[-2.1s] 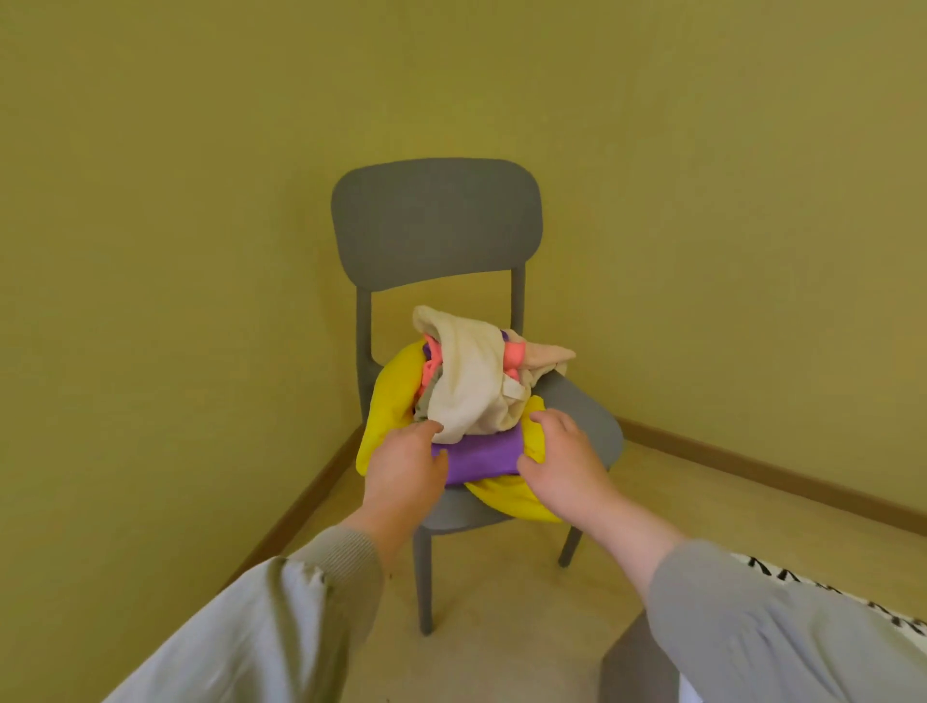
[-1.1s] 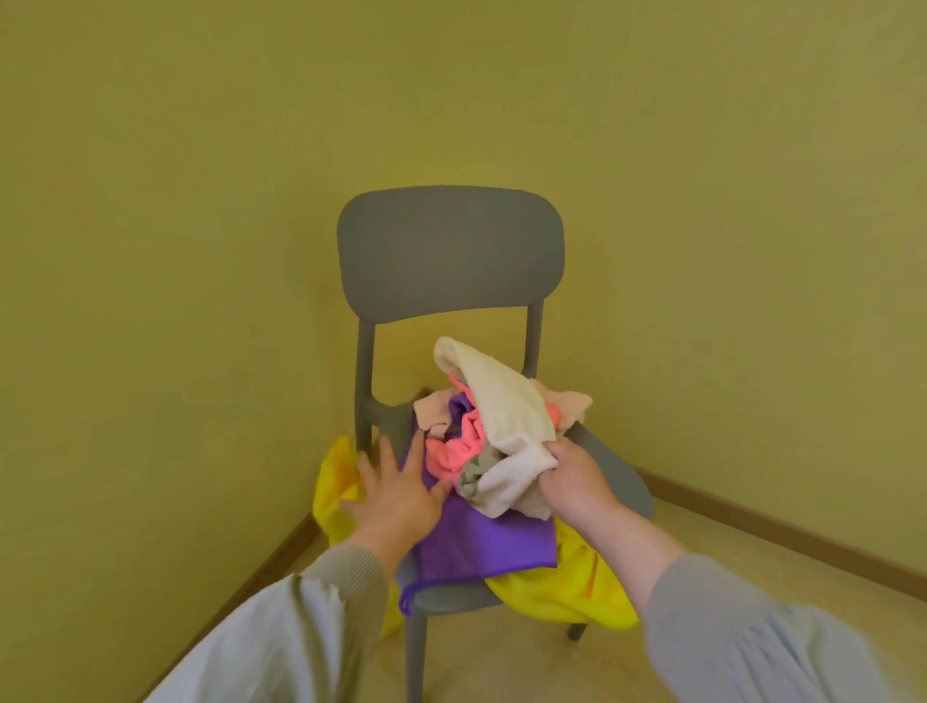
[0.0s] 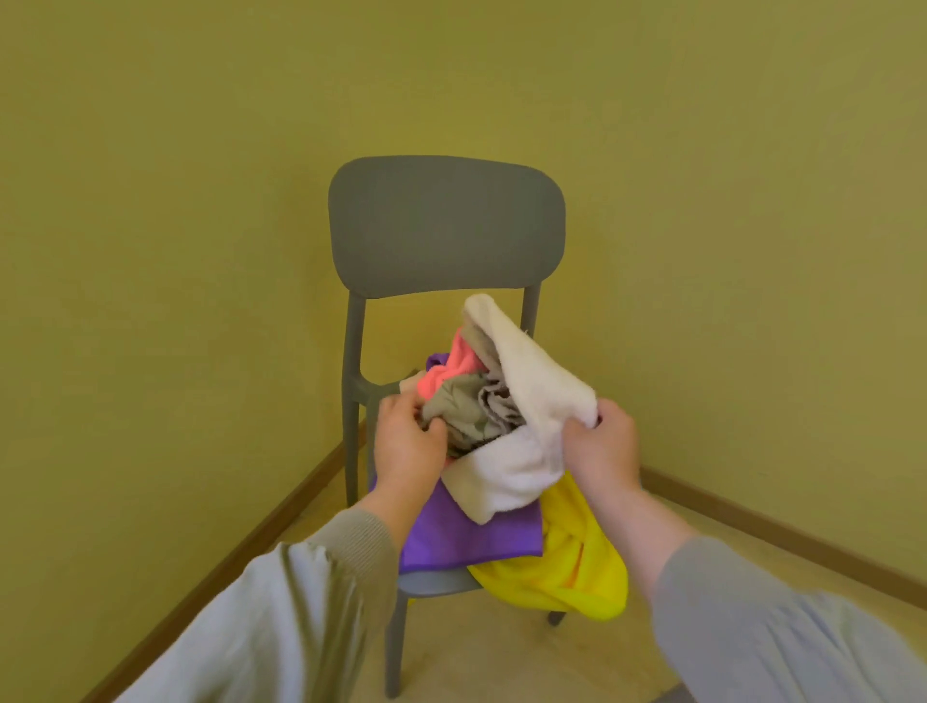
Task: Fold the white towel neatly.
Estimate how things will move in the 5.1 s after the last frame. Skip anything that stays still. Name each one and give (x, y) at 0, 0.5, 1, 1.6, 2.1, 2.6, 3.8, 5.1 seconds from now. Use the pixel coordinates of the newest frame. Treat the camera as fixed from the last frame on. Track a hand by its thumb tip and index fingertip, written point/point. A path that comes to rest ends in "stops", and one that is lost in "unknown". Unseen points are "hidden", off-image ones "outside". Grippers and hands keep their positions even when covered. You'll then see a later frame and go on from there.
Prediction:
white towel with red lettering: (533, 409) (549, 338) (575, 307) (554, 452) (647, 430) (615, 451) outside hidden
olive green cloth: (469, 407) (485, 379) (476, 387) (453, 415) (451, 417) (452, 424) (460, 425) (460, 425)
coral pink cloth: (448, 370) (439, 379) (501, 447) (497, 391) (549, 461) stops
left hand: (431, 420)/(430, 411) (475, 424)/(486, 395) (478, 450)/(479, 408) (521, 551)/(506, 471) (495, 511)/(482, 460) (504, 530)/(482, 489) (693, 479)/(726, 537) unknown
right hand: (577, 425)/(566, 419) (587, 348)/(576, 315) (613, 304)/(610, 265) (569, 506)/(586, 457) (688, 419)/(697, 419) (647, 455)/(658, 451) outside unknown

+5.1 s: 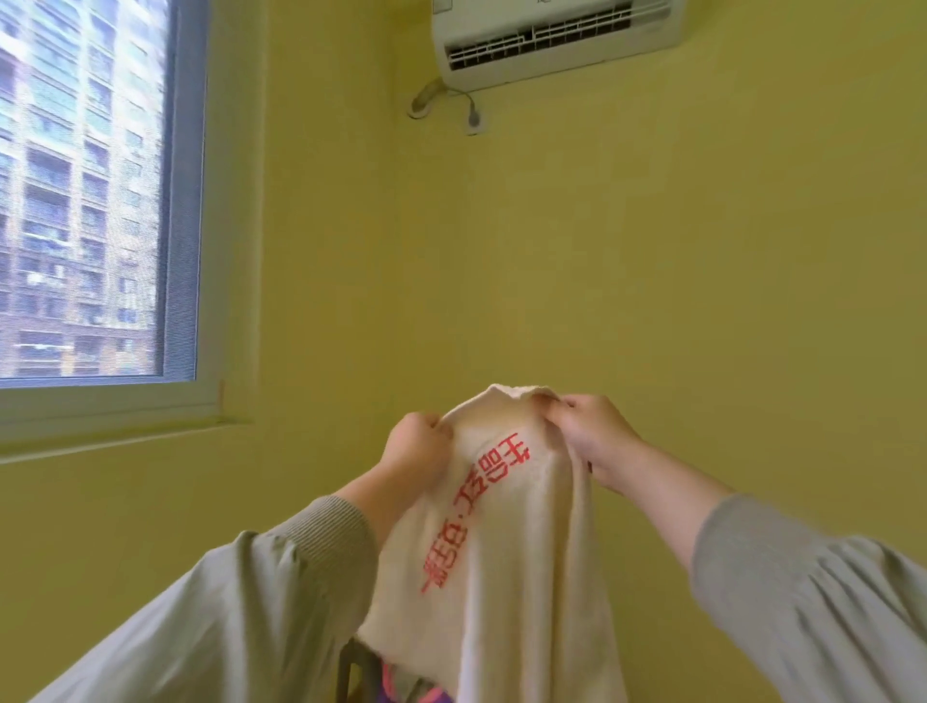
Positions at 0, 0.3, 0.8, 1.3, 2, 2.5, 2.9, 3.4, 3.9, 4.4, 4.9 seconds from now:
white towel with red lettering: (504, 551) (520, 559) (536, 611) (520, 576) (618, 506) (664, 614) (639, 681) outside outside outside outside
left hand: (440, 426)/(452, 444) (512, 433)/(490, 434) (390, 468)/(377, 484) (368, 387)/(370, 409) (419, 275)/(424, 296) (517, 408)/(520, 422) (534, 499)/(538, 514) (531, 627)/(534, 637) outside outside outside
right hand: (528, 403)/(531, 419) (566, 368)/(576, 398) (628, 429)/(668, 470) (660, 378)/(648, 401) (833, 254)/(806, 272) (796, 423)/(785, 437) (721, 509)/(719, 517) (744, 678)/(734, 690) outside outside outside

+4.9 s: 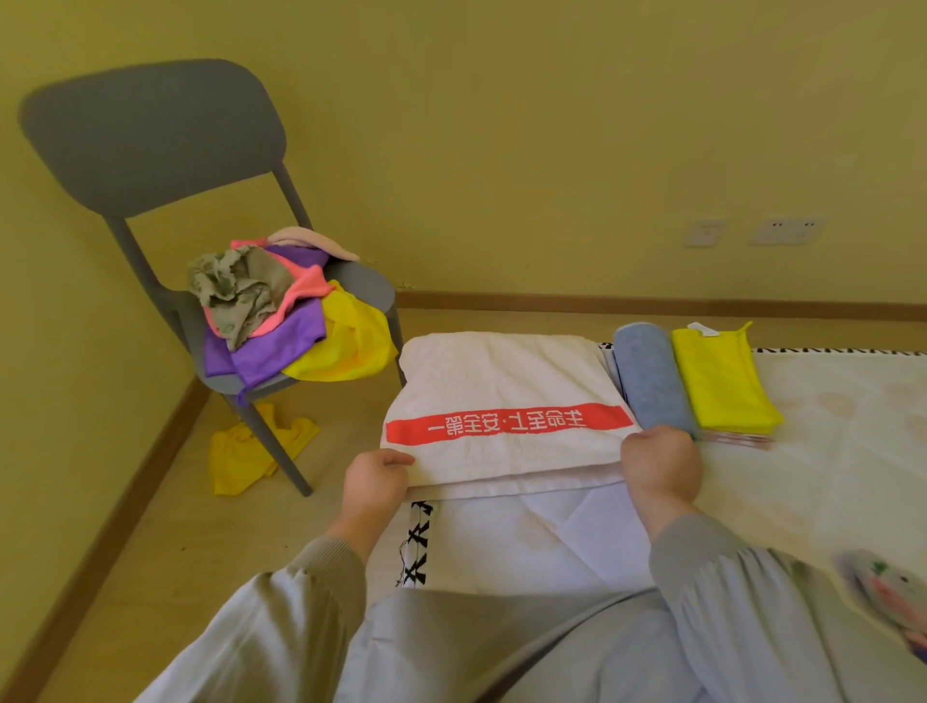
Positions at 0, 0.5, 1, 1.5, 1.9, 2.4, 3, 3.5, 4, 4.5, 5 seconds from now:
white towel with red lettering: (507, 409) (511, 411) (512, 409) (505, 420) (496, 378) (466, 325) (395, 384) (339, 394) (304, 440) (321, 508) (300, 451)
left hand: (386, 474)/(412, 456) (394, 486)/(389, 461) (404, 466)/(398, 454) (391, 472)/(391, 477) (362, 366)/(370, 350) (217, 225)/(231, 184) outside outside outside outside outside
right hand: (647, 444)/(645, 447) (645, 475)/(661, 475) (644, 436)/(650, 445) (626, 432)/(632, 455) (625, 358)/(620, 344) (653, 190)/(658, 144) (722, 23)/outside (627, 149)/(601, 107) (582, 192)/(620, 174) (573, 181)/(606, 175) (429, 46)/(414, 38)

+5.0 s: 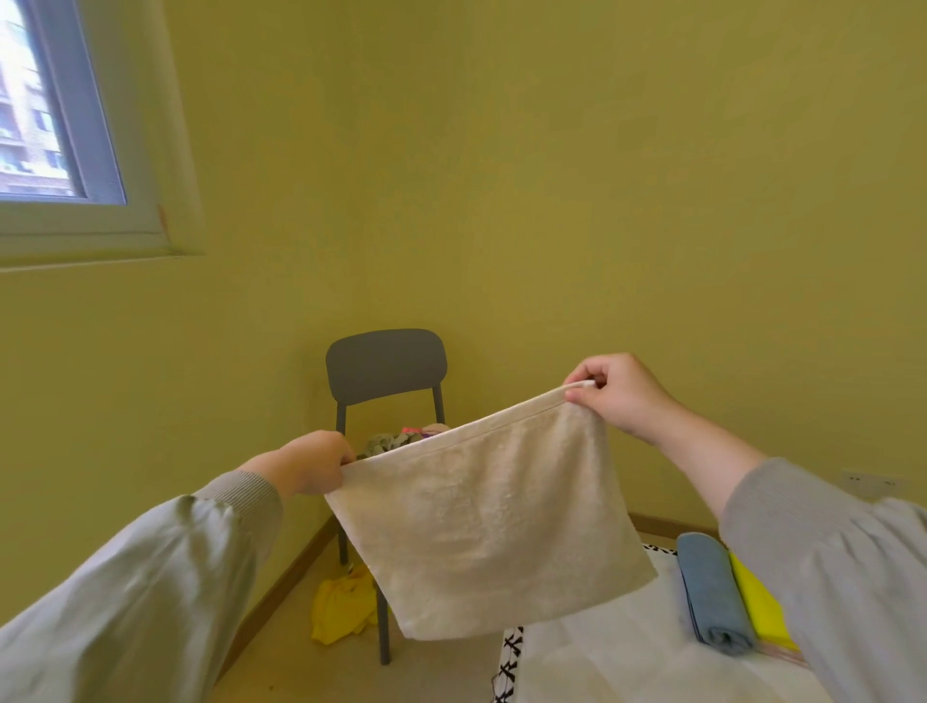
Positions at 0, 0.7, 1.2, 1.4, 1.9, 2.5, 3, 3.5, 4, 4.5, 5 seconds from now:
white towel with red lettering: (495, 519) (525, 563) (519, 546) (510, 524) (494, 506) (543, 535) (589, 571) (575, 586) (580, 602) (575, 611) (572, 620)
left hand: (329, 468)/(340, 483) (537, 424)/(529, 448) (492, 396)/(486, 414) (453, 377)/(443, 401) (396, 381)/(397, 409) (421, 424)/(425, 430) (480, 443)/(482, 458) (487, 491)/(494, 497) (480, 539)/(482, 541) (466, 610)/(485, 611) (596, 691)/(599, 667)
right hand: (566, 391)/(563, 392) (528, 405)/(527, 397) (527, 468)/(536, 463) (579, 485)/(578, 480) (627, 430)/(632, 435) (657, 415)/(653, 422) (685, 456)/(692, 464) (656, 518)/(651, 517) (672, 576)/(667, 571) (683, 657)/(676, 659) (655, 697)/(663, 670)

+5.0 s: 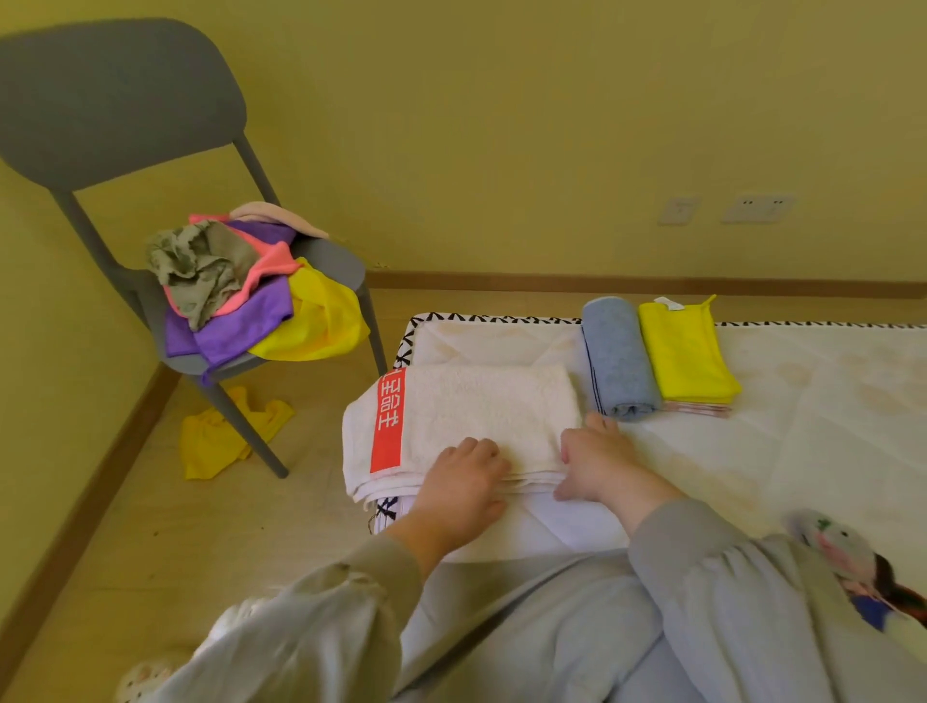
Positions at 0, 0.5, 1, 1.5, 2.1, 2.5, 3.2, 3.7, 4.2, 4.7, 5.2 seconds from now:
left hand: (493, 500)/(496, 474) (458, 490)/(466, 485) (449, 513)/(462, 507) (486, 484)/(486, 479) (481, 418)/(482, 381) (484, 425)/(485, 382) (411, 404)/(412, 381) (343, 401)/(387, 424) (345, 391)/(354, 393) (366, 404)/(341, 362) (490, 438)/(483, 396)
right hand: (557, 487)/(565, 456) (546, 478)/(552, 460) (576, 460)/(552, 461) (572, 463)/(585, 463) (556, 383)/(574, 366) (560, 361)/(555, 350) (476, 391)/(491, 354) (435, 421)/(451, 384) (434, 420)/(449, 381) (478, 415)/(489, 378) (545, 418)/(586, 407)

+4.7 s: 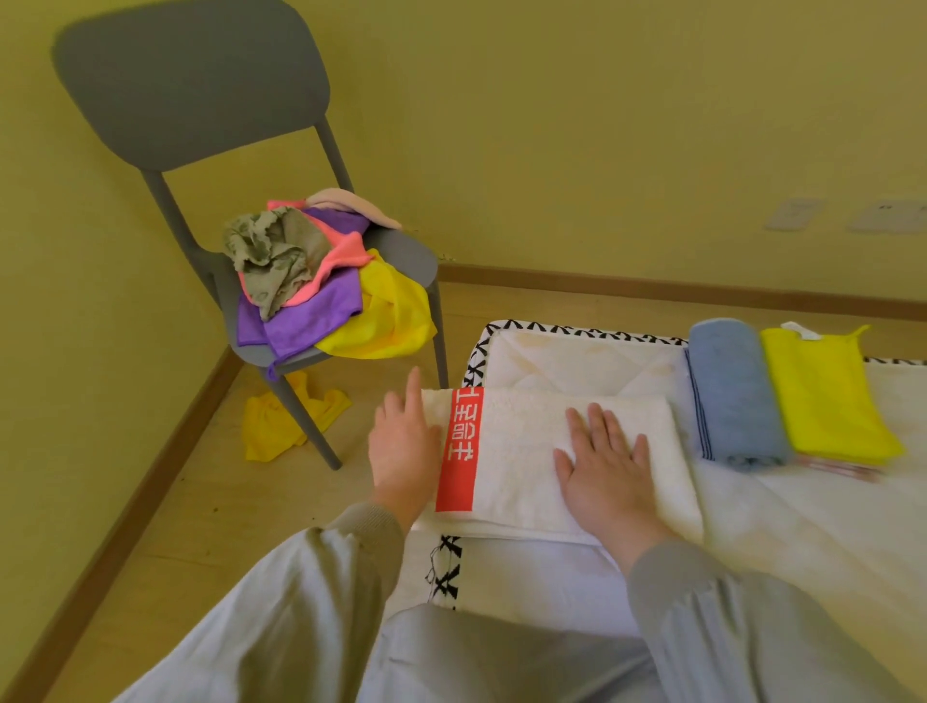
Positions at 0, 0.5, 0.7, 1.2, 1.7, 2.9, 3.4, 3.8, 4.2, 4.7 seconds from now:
white towel with red lettering: (550, 464) (550, 469) (549, 469) (552, 448) (501, 422) (365, 471) (541, 534) (597, 467) (555, 418) (548, 425)
left hand: (437, 417)/(414, 368) (576, 475)/(569, 423) (578, 474)/(570, 421) (558, 447)/(546, 391) (452, 308)/(463, 256) unknown
right hand: (563, 444)/(576, 402) (642, 456)/(692, 448) (638, 462)/(656, 468) (622, 416)/(620, 402) (506, 309)/(486, 285) unknown

